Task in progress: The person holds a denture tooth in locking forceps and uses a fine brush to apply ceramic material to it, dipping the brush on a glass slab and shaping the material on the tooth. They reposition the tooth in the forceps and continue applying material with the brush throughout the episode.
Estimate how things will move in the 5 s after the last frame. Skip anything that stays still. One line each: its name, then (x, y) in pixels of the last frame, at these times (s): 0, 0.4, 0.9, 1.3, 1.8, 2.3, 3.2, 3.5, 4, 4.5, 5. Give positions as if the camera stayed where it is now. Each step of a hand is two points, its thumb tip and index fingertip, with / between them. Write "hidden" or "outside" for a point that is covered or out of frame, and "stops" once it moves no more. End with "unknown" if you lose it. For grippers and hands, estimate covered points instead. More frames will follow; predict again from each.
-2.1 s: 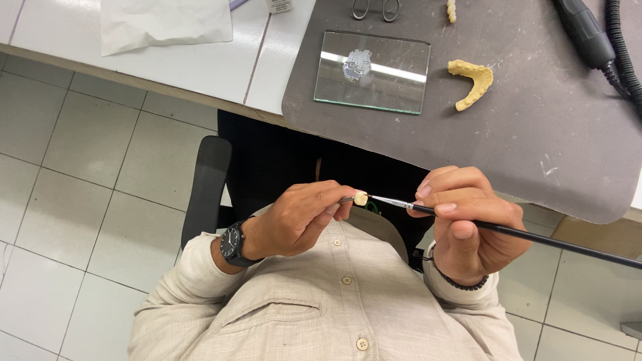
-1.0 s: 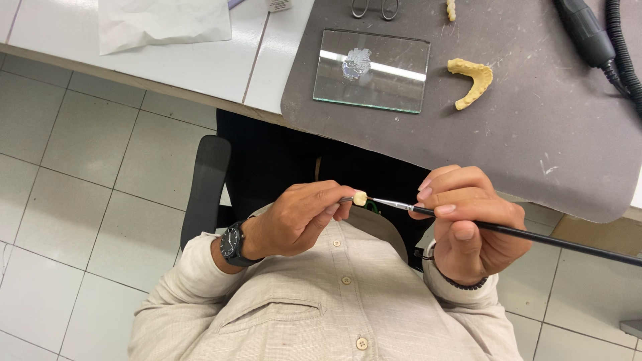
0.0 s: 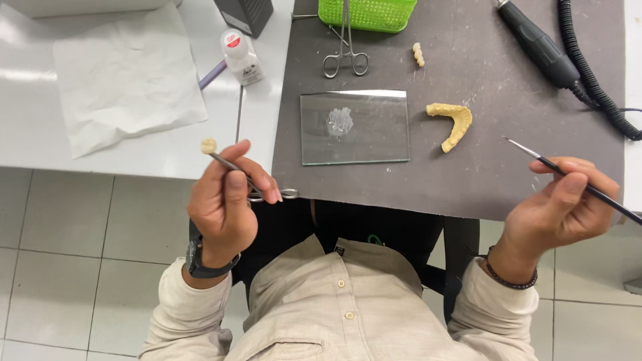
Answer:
black-handled fine brush: (576, 182) (580, 180) (606, 198) (610, 260) (371, 292) (406, 321) (603, 180) (605, 192) (614, 177) (618, 170) (629, 176)
steel locking forceps: (249, 182) (251, 137) (237, 150) (272, 221) (340, 315) (336, 317) (254, 188) (258, 201) (250, 173) (255, 167) (266, 181)
ivory denture tooth: (209, 146) (228, 122) (224, 107) (257, 162) (343, 248) (339, 252) (248, 139) (265, 152) (244, 106) (252, 99) (278, 124)
left hand: (239, 174)/(247, 144) (245, 133)/(253, 109) (236, 148)/(250, 137) (270, 228)/(290, 209) (337, 323)/(365, 302) (332, 325)/(359, 303) (254, 177)/(271, 172) (261, 190)/(273, 194) (251, 156)/(259, 170) (255, 149)/(266, 166) (269, 169)/(276, 185)
right hand: (584, 178)/(567, 169) (570, 162)/(558, 158) (588, 162)/(571, 155) (599, 226)/(610, 199) (384, 268)/(390, 264) (407, 286)/(417, 277) (584, 169)/(572, 168) (581, 180)/(568, 179) (597, 160)/(586, 159) (598, 150)/(585, 149) (632, 173)/(615, 176)

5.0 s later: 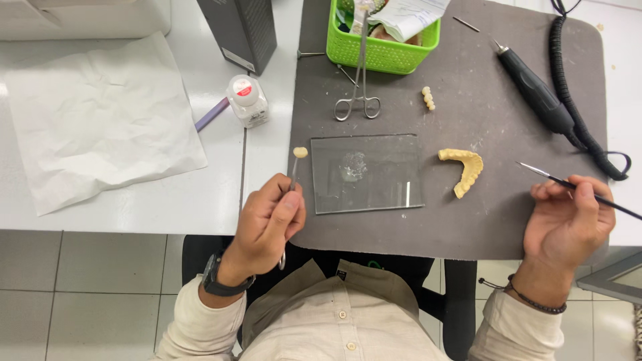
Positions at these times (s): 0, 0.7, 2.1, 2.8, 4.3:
black-handled fine brush: (582, 192) outside outside outside (432, 201)
steel locking forceps: (290, 206) (316, 186) (328, 353) (311, 342) (253, 238)
ivory denture tooth: (300, 152) (335, 128) (348, 360) (328, 344) (224, 228)
left hand: (293, 195)/(298, 208) (313, 187)/(326, 192) (320, 356)/(337, 354) (305, 350)/(323, 340) (251, 242)/(275, 243)
right hand: (584, 189)/(572, 192) (641, 170)/(628, 160) outside outside (394, 189)/(392, 182)

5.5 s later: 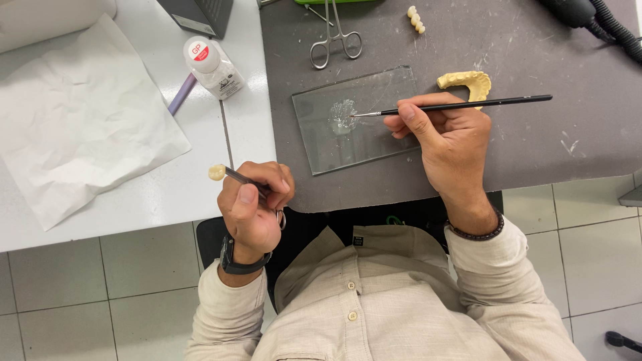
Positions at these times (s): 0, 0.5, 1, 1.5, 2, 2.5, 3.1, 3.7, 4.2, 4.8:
black-handled fine brush: (451, 106) (458, 92) (584, 121) outside outside outside outside outside outside (448, 169)
steel locking forceps: (252, 185) (269, 151) (363, 183) (418, 230) (418, 228) (415, 228) (417, 227) (403, 238) (405, 246) (429, 245)
ivory denture tooth: (217, 172) (253, 133) (377, 173) (438, 223) (439, 221) (436, 221) (438, 222) (395, 179) (377, 187) (368, 193)
left hand: (249, 187)/(278, 187) (272, 155)/(302, 136) (367, 191)/(370, 155) (414, 233)/(429, 202) (414, 233)/(431, 201) (410, 231)/(428, 202) (413, 232)/(429, 202) (399, 227)/(423, 222) (403, 246)/(420, 260) (430, 256)/(447, 258)
right hand: (406, 107)/(402, 105) (421, 89)/(417, 89) (556, 128)/(530, 123) (641, 238)/(606, 210) (631, 235)/(591, 207) outside/(593, 209) (637, 248)/(587, 214) outside (561, 141)/(566, 121) (425, 155)/(428, 152)

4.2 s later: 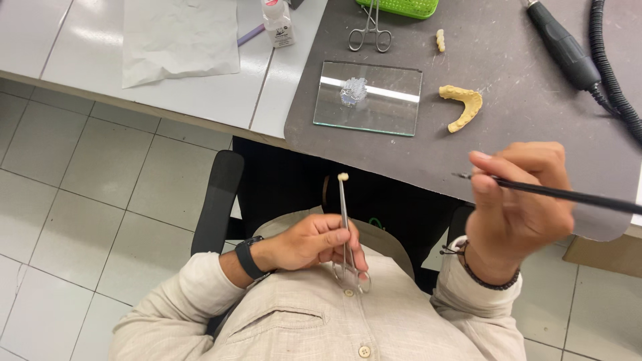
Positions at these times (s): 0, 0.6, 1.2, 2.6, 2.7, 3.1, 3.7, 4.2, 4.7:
black-handled fine brush: (550, 192) (389, 171) (376, 192) (430, 220) (429, 219) (431, 221) (480, 203) (367, 189) (362, 197)
steel locking forceps: (346, 233) (350, 221) (354, 227) (350, 224) (351, 224) (351, 225) (351, 226) (353, 228) (359, 231)
ivory denture tooth: (343, 176) (321, 162) (328, 173) (327, 169) (328, 170) (329, 171) (327, 167) (328, 169) (331, 179)
left hand: (344, 232)/(354, 250) (348, 229)/(360, 236) (355, 239)/(365, 246) (344, 221)/(353, 228) (344, 221)/(353, 228) (344, 222)/(354, 230) (342, 221)/(351, 231) (347, 223)/(352, 232) (349, 229)/(359, 237)
right hand: (465, 169)/(478, 158) (376, 154)/(377, 151) (370, 164)/(369, 155) (402, 203)/(402, 192) (401, 202)/(401, 190) (401, 201)/(401, 191) (429, 173)/(436, 171) (371, 161)/(371, 155) (362, 169)/(365, 160)

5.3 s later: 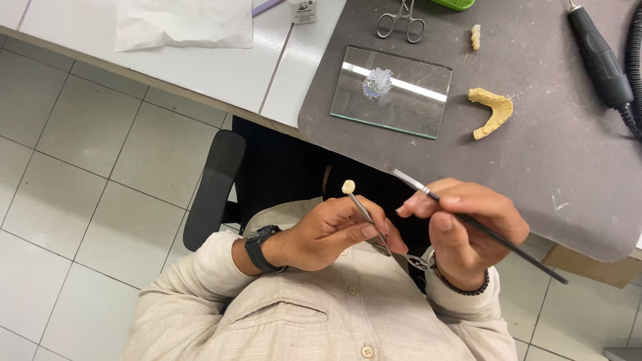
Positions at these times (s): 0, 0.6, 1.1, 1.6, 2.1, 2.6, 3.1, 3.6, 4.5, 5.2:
black-handled fine brush: (476, 225) (460, 243) (459, 243) (524, 216) (383, 195) (375, 200) (393, 203) (391, 200) (432, 208) (448, 102)
steel locking forceps: (378, 232) (378, 232) (377, 232) (372, 237) (372, 241) (372, 241) (383, 245) (381, 242) (366, 153) (438, 49)
ivory denture tooth: (348, 187) (350, 187) (350, 187) (348, 177) (349, 178) (350, 179) (360, 196) (365, 190) (339, 92) outside
left hand: (369, 229)/(384, 232) (372, 229)/(391, 228) (370, 230)/(387, 229) (365, 231)/(375, 238) (363, 235)/(370, 245) (363, 236)/(368, 247) (377, 248)/(394, 253) (377, 247)/(395, 241) (370, 147)/(378, 151) (440, 37)/(439, 67)
right hand: (447, 215)/(449, 195) (419, 217)/(421, 209) (417, 218)/(420, 210) (478, 202)/(478, 190) (387, 171)/(388, 162) (375, 177)/(380, 165) (393, 164)/(395, 158) (395, 164)/(397, 158) (384, 192)/(411, 180) (403, 127)/(431, 91)

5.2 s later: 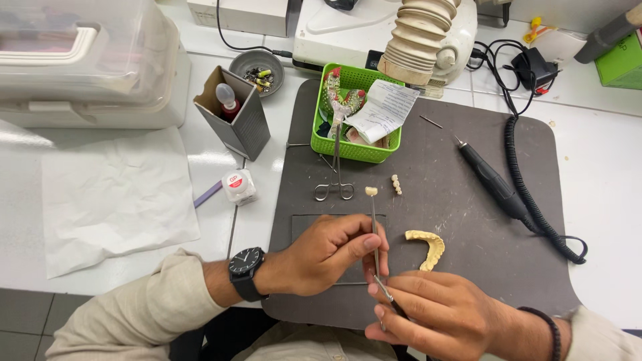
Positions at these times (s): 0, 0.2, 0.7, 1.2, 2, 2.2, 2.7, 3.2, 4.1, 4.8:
black-handled fine brush: (398, 309) (400, 310) (384, 285) (382, 282) (397, 279) (397, 278) (397, 275) (395, 276) (520, 255) (508, 261)
steel locking forceps: (376, 251) (374, 250) (365, 244) (363, 243) (359, 227) (356, 226) (354, 224) (359, 237) (334, 207) (330, 208)
ivory denture tooth: (371, 191) (364, 192) (363, 202) (360, 203) (355, 183) (351, 183) (347, 182) (348, 197) (352, 207) (349, 206)
left hand: (375, 241)/(381, 256) (373, 240)/(381, 255) (364, 237)/(371, 233) (364, 239)/(373, 232) (361, 228)/(367, 221) (361, 227)/(365, 221) (357, 223)/(365, 215) (354, 228)/(366, 211) (325, 209)/(344, 199) (330, 216)/(335, 201)
right hand: (367, 331)/(383, 308) (384, 337)/(393, 313) (360, 285)/(370, 278) (358, 288)/(368, 279) (367, 283)/(374, 272) (366, 283)/(375, 270) (364, 280)/(372, 267) (364, 278)/(370, 267) (495, 247)/(485, 216) (485, 265)/(476, 227)

